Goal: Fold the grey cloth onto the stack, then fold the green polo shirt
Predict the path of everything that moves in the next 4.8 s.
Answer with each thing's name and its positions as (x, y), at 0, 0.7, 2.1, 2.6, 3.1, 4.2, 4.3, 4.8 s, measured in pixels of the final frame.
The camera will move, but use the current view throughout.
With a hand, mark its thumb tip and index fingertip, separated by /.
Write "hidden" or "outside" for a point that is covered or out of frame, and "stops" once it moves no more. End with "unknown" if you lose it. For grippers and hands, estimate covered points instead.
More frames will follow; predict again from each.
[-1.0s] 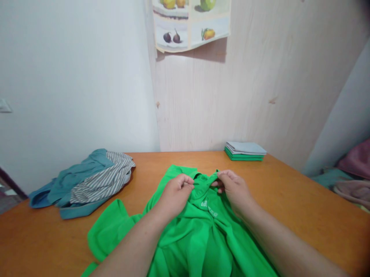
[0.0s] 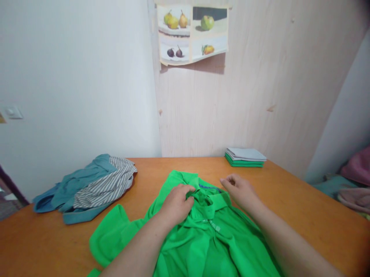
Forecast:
green polo shirt: (199, 239) (199, 243) (200, 244) (201, 245) (200, 245) (204, 247) (204, 244) (202, 241)
left hand: (193, 199)/(197, 191) (196, 183)/(192, 181) (169, 172)/(170, 176) (167, 172)/(167, 175) (168, 174)/(167, 174) (222, 211)/(220, 204) (216, 206)/(215, 207) (203, 200)/(202, 192)
right hand: (219, 181)/(225, 188) (217, 184)/(216, 185) (232, 181)/(232, 171) (232, 180)/(233, 170) (232, 180)/(233, 170) (221, 175)/(221, 173) (221, 175)/(220, 174) (220, 179)/(219, 172)

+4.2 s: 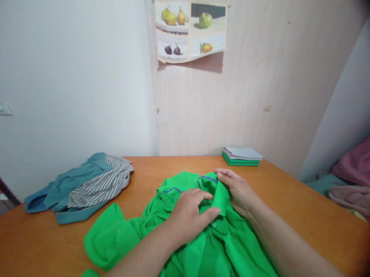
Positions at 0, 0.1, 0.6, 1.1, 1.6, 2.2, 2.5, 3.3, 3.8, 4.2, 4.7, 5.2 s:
green polo shirt: (199, 245) (200, 242) (198, 239) (198, 239) (198, 240) (197, 234) (198, 233) (197, 234) (197, 234) (197, 232) (196, 233) (199, 234)
left hand: (218, 209)/(216, 202) (212, 204)/(211, 206) (200, 198)/(198, 191) (194, 190)/(193, 187) (175, 183)/(168, 178) (167, 177)/(164, 172) (163, 175)/(160, 172) (160, 176)/(155, 173) (161, 176)/(156, 173) (160, 175)/(156, 173) (160, 175)/(156, 173) (183, 182)/(185, 182)
right hand: (217, 174)/(218, 172) (218, 174)/(217, 172) (217, 177)/(215, 170) (219, 179)/(219, 173) (223, 184)/(223, 177) (230, 178)/(227, 170) (233, 176)/(229, 169) (230, 176)/(230, 167) (232, 176)/(232, 169) (233, 175)/(233, 169) (233, 176)/(232, 169) (236, 176)/(237, 172)

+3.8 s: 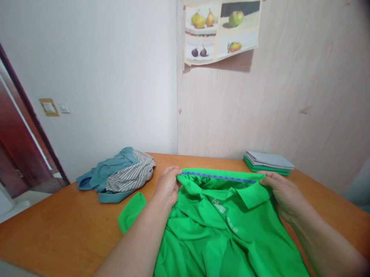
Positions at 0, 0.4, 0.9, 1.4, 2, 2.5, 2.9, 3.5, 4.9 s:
green polo shirt: (217, 235) (217, 233) (216, 233) (218, 235) (217, 239) (212, 237) (207, 250) (207, 241) (205, 243)
left hand: (182, 172)/(178, 169) (182, 172)/(178, 169) (182, 172)/(178, 169) (207, 181)/(207, 181) (194, 190)/(189, 186) (181, 172)/(175, 174) (188, 201)/(187, 199) (189, 190)/(186, 190) (176, 218)/(170, 220)
right hand: (258, 181)/(258, 174) (259, 181)/(259, 174) (259, 181)/(258, 174) (262, 182)/(263, 178) (244, 208)/(239, 199) (251, 188)/(251, 190) unknown

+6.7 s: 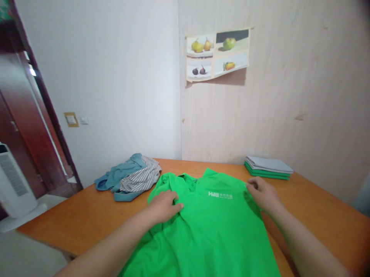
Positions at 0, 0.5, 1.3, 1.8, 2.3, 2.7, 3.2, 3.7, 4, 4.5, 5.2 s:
green polo shirt: (205, 231) (208, 228) (214, 235) (208, 236) (208, 236) (209, 236) (211, 233) (208, 234) (208, 237) stops
left hand: (183, 206)/(178, 203) (196, 181)/(194, 177) (202, 186)/(203, 188) (204, 205)/(204, 201) (208, 209)/(206, 187) (205, 211)/(205, 188) (204, 212)/(202, 187) (206, 204)/(206, 181) (206, 205)/(208, 190) (206, 207)/(208, 208) (207, 210)/(209, 211)
right hand: (248, 186)/(246, 184) (234, 208)/(231, 210) (242, 187)/(240, 187) (224, 200)/(219, 193) (224, 215)/(216, 208) (237, 197)/(232, 183) (251, 185)/(248, 187) (228, 194)/(224, 191) (222, 209)/(215, 194) (223, 200)/(222, 200) (222, 211)/(214, 196)

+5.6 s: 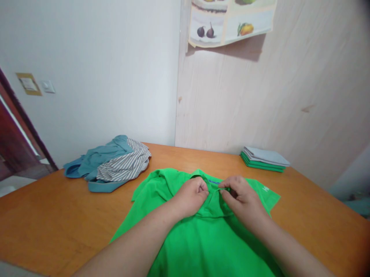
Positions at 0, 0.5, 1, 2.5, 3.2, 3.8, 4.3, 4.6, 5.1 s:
left hand: (208, 193)/(207, 195) (210, 199)/(212, 199) (214, 199)/(212, 199) (207, 200)/(206, 193) (210, 200)/(208, 189) (209, 201)/(206, 187) (202, 199)/(206, 196) (206, 191)/(207, 189) (206, 201)/(209, 200)
right hand: (223, 191)/(219, 190) (220, 191)/(215, 188) (218, 196)/(219, 203) (214, 205)/(213, 205) (214, 204)/(214, 205) (213, 198)/(215, 204) (213, 198)/(217, 204) (212, 204)/(215, 209) (218, 201)/(217, 202)

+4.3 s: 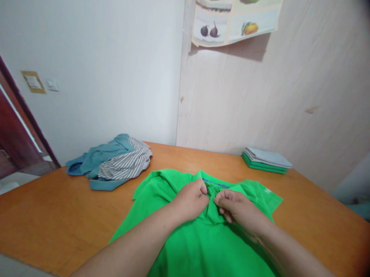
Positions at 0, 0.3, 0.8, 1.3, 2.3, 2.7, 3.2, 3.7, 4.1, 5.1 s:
left hand: (203, 199)/(207, 196) (207, 191)/(208, 189) (207, 201)/(210, 201) (207, 205)/(210, 200) (209, 203)/(211, 204) (211, 197)/(213, 200) (215, 201)/(217, 198) (216, 197)/(217, 199) (219, 196)/(216, 199) (213, 203)/(211, 198)
right hand: (214, 199)/(218, 205) (213, 205)/(216, 209) (219, 202)/(218, 203) (223, 209)/(219, 208) (219, 204)/(216, 205) (218, 198)/(217, 199) (219, 196)/(219, 198) (219, 194)/(221, 197) (218, 195)/(221, 197) (217, 201)/(217, 196)

